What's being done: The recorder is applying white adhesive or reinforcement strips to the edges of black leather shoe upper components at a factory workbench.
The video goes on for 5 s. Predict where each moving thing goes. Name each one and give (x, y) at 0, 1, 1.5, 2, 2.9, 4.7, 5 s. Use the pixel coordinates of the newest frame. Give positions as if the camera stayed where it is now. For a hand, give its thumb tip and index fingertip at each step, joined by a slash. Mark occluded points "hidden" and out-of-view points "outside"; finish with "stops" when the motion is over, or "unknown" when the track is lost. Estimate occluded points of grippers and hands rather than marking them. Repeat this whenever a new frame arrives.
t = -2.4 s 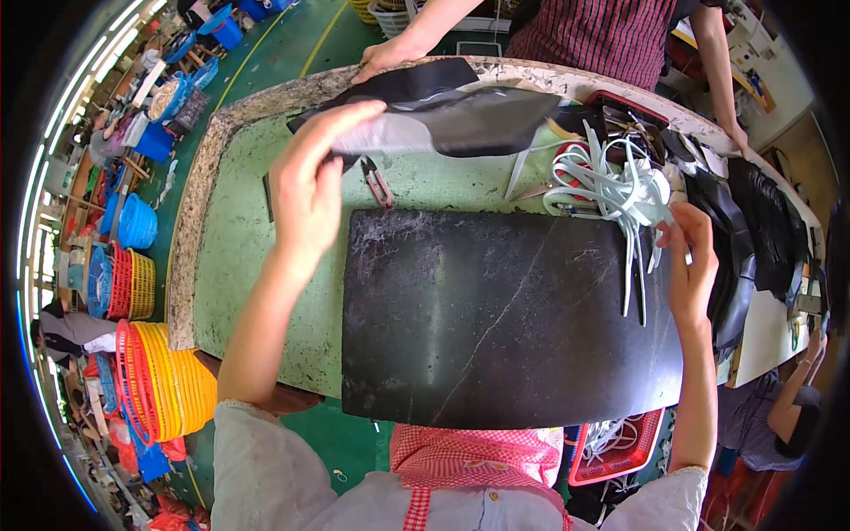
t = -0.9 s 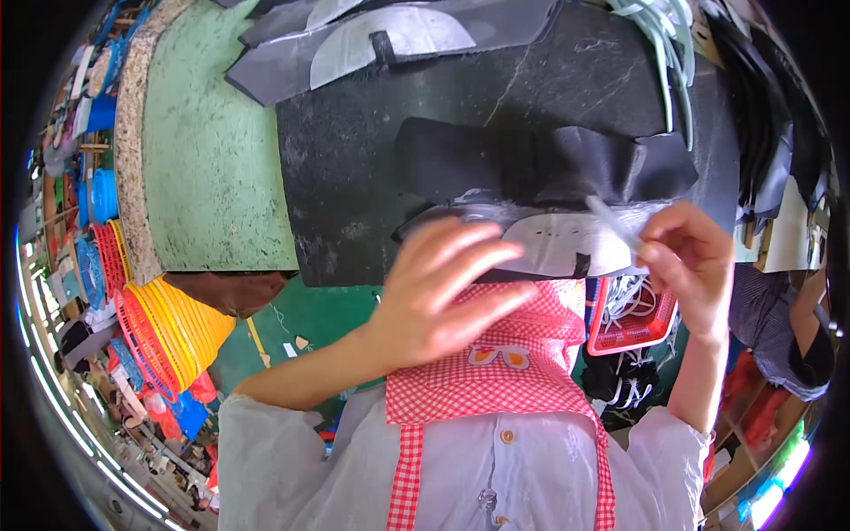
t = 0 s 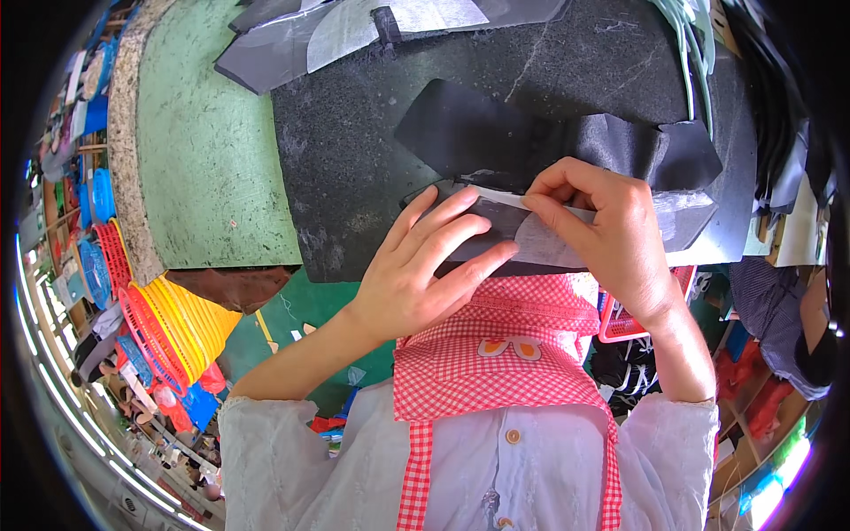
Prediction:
black leather shoe upper with grey lining: (551, 179) (575, 191) (573, 186) (573, 177) (583, 213) (615, 189) (603, 190)
white reinforcement strip: (518, 200) (593, 201) (571, 199) (622, 207) hidden (661, 217) (644, 208)
left hand: (469, 271)/(505, 251) (504, 262)/(518, 205) (578, 274)/(615, 228) (576, 261)/(610, 220) (451, 190)/(526, 137) (629, 229)/(644, 186) (628, 200)/(624, 183)
right hand: (532, 203)/(536, 194) (653, 208)/(656, 197) (676, 203)/(678, 189) (631, 187)/(652, 116) (582, 266)/(593, 220) (691, 218)/(681, 187) (666, 227)/(671, 201)

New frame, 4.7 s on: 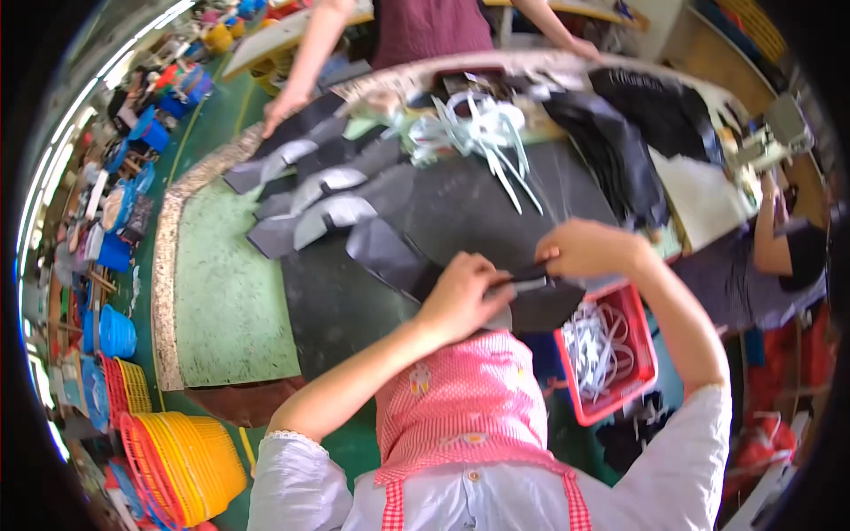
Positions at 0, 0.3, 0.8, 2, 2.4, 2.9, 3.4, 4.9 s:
black leather shoe upper with grey lining: (478, 279) (473, 284) (464, 301) (485, 280) (605, 150) stops
black leather shoe upper with grey lining: (325, 179) (325, 179) (325, 179) (325, 179) (325, 179) (298, 96) (256, 133) (314, 195)
black leather shoe upper with grey lining: (332, 215) (332, 215) (332, 215) (332, 215) (332, 215) (313, 166) (298, 252) (298, 252)
white reinforcement strip: hidden hidden hidden hidden hidden hidden (525, 207) (417, 209)
left hand: (509, 302)/(506, 271) (500, 285)/(498, 278) (493, 322)/(507, 292) (403, 278)/(416, 260) (334, 187)/(332, 150) (280, 137)/(280, 118) (240, 183)/(236, 168) (410, 216)/(419, 206)
right hand: (552, 271)/(543, 259) (542, 289)/(545, 273) (569, 299)/(542, 286) (569, 275)/(560, 262) (665, 158)/(670, 148) (535, 141)/(547, 135) (526, 198)/(519, 196) (487, 208)/(480, 222)

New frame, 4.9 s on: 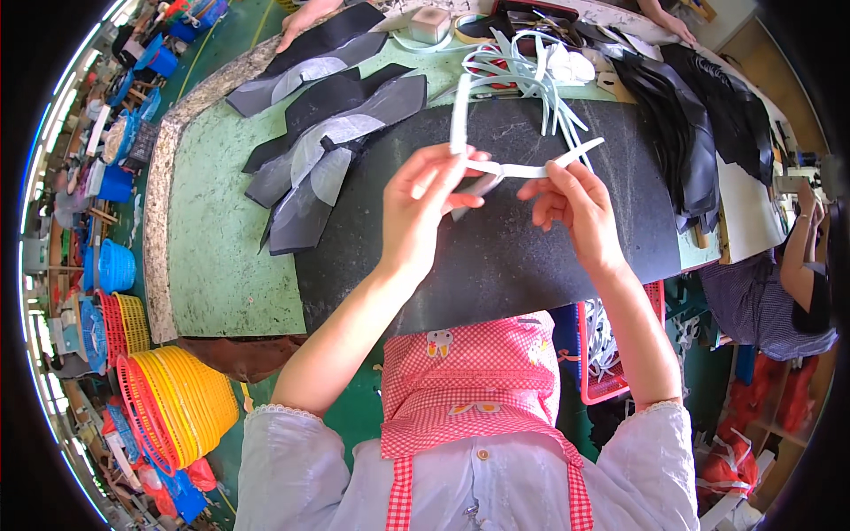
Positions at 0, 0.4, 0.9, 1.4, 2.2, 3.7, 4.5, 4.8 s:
black leather shoe upper with grey lining: (332, 122) (332, 122) (332, 122) (349, 119) (297, 84) (475, 261) (487, 260) (493, 259)
white reinforcement strip: (465, 153) (410, 162) (496, 192) (637, 183) (335, 226) (455, 274) (491, 275) (492, 272)
white reinforcement strip: (538, 170) (544, 153) (575, 140) stops
left hand: (458, 162)/(469, 150) (355, 160)/(368, 145) (469, 185)/(474, 169) (330, 143)/(322, 109) (259, 142)/(255, 122) (440, 336)/(446, 294) (507, 328)/(530, 283) (502, 323)/(517, 287)
right hand: (550, 165)/(537, 179) (589, 146)/(574, 160) (539, 166)/(517, 167) (636, 188)/(615, 203) (362, 228)/(363, 218) (463, 274)/(479, 258) (574, 256)/(582, 247) (582, 249)/(589, 233)

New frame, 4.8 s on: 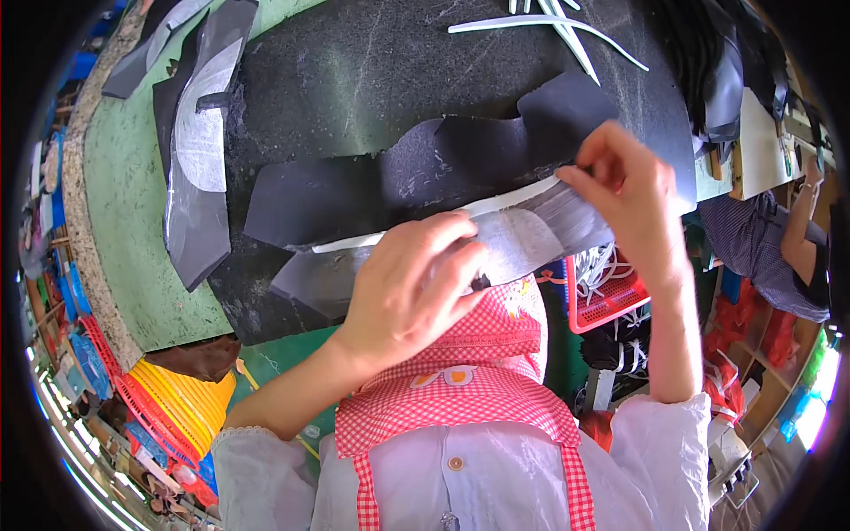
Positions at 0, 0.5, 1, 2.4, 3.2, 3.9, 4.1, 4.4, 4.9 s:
black leather shoe upper with grey lining: (445, 199) (449, 215) (456, 237) (452, 226) (452, 209) (442, 226) (435, 222) (456, 180) (700, 36)
black leather shoe upper with grey lining: (157, 37) (157, 37) (157, 37) (157, 37) (157, 37) (157, 37) (157, 37) (157, 37) outside
left hand: (468, 285)/(483, 243) (421, 203)/(455, 108) (410, 268)/(423, 214) (410, 329)/(399, 234) (518, 194)/(505, 182) (454, 290)/(493, 248) (443, 290)/(491, 256) (464, 240)/(504, 221) (175, 46)/(175, 6)
right hand: (573, 175)/(583, 154) (501, 195)/(474, 124) (512, 282)/(487, 239) (504, 275)/(463, 240) (579, 170)/(571, 143) (590, 245)/(584, 208) (543, 286)/(533, 243) (616, 197)/(608, 176) (744, 94)/(750, 82)

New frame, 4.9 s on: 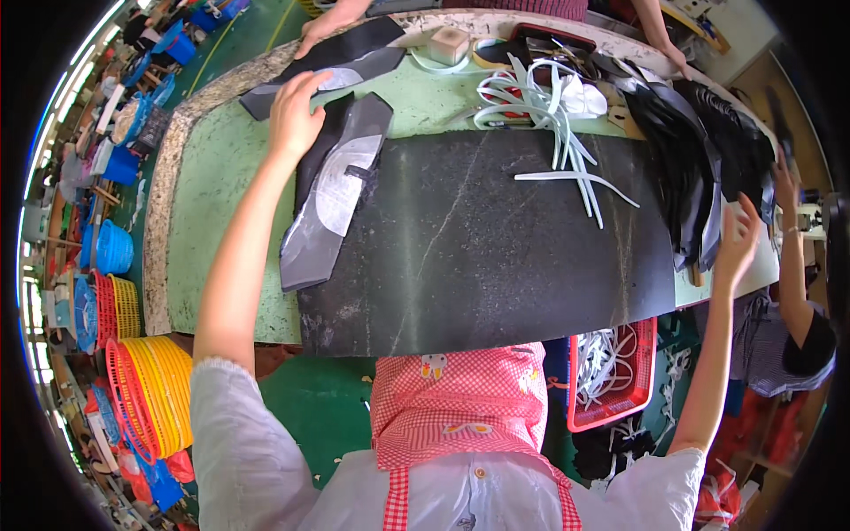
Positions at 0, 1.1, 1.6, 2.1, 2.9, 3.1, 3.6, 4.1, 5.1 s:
black leather shoe upper with grey lining: (332, 69) (456, 175) (470, 281) (471, 278) (488, 267) (492, 278) (495, 275) (499, 274) (493, 282)
white reinforcement strip: (580, 175) (639, 254) (476, 313) (455, 286) (481, 287) (489, 290) (491, 285) stops
left hand: (315, 105)/(326, 72) (421, 199)/(461, 176) (423, 345)/(442, 314) (423, 349)/(446, 316) (493, 334)/(515, 294) (503, 345)/(529, 307) (500, 341)/(532, 306) (499, 339)/(531, 305) (457, 288)/(470, 264)
right hand: (724, 208)/(731, 195) (630, 266)/(627, 260) (490, 313)/(491, 304) (450, 285)/(457, 274) (549, 282)/(559, 269) (576, 278)/(582, 269) (578, 278)/(577, 265) (577, 269)/(580, 264) (527, 291)/(511, 269)

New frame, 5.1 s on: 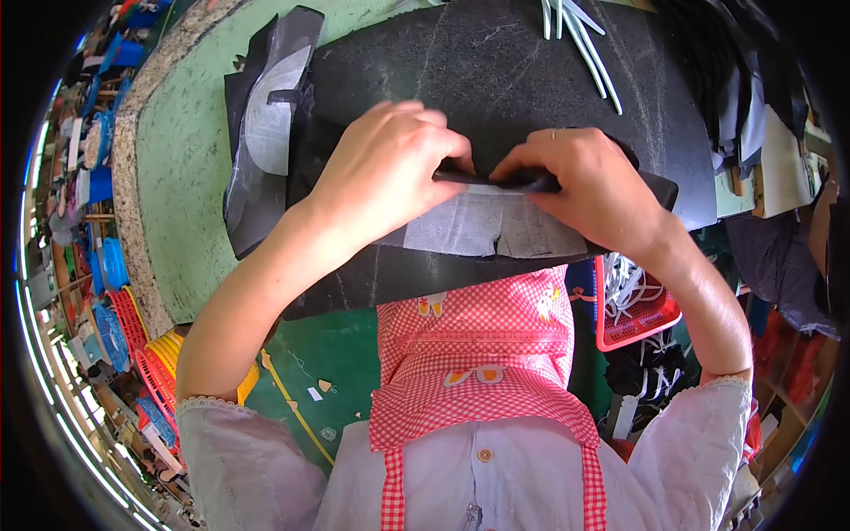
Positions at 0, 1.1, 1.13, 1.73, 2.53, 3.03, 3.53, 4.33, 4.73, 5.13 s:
black leather shoe upper with grey lining: (485, 192) (452, 201) (452, 203) (472, 218) (450, 218) (465, 222) (462, 226) (469, 224) stops
white reinforcement strip: (485, 190) (401, 202) (401, 204) hidden hidden hidden hidden hidden hidden hidden
left hand: (440, 206)/(452, 172) (373, 211)/(376, 147) (375, 209)/(377, 141) (345, 199)/(368, 180) (364, 213)/(360, 111) (345, 211)/(365, 192) (359, 240)/(390, 206) (377, 286)/(384, 225) (414, 285)/(423, 217) (400, 255)/(401, 159)
right hand: (534, 199)/(508, 172) (412, 206)/(421, 183) (412, 205)/(423, 184) (445, 239)/(414, 196) (414, 187)/(422, 176) (433, 277)/(395, 195) (439, 275)/(399, 229) (476, 261)/(470, 242) (500, 269)/(482, 229) (443, 260)/(426, 230)

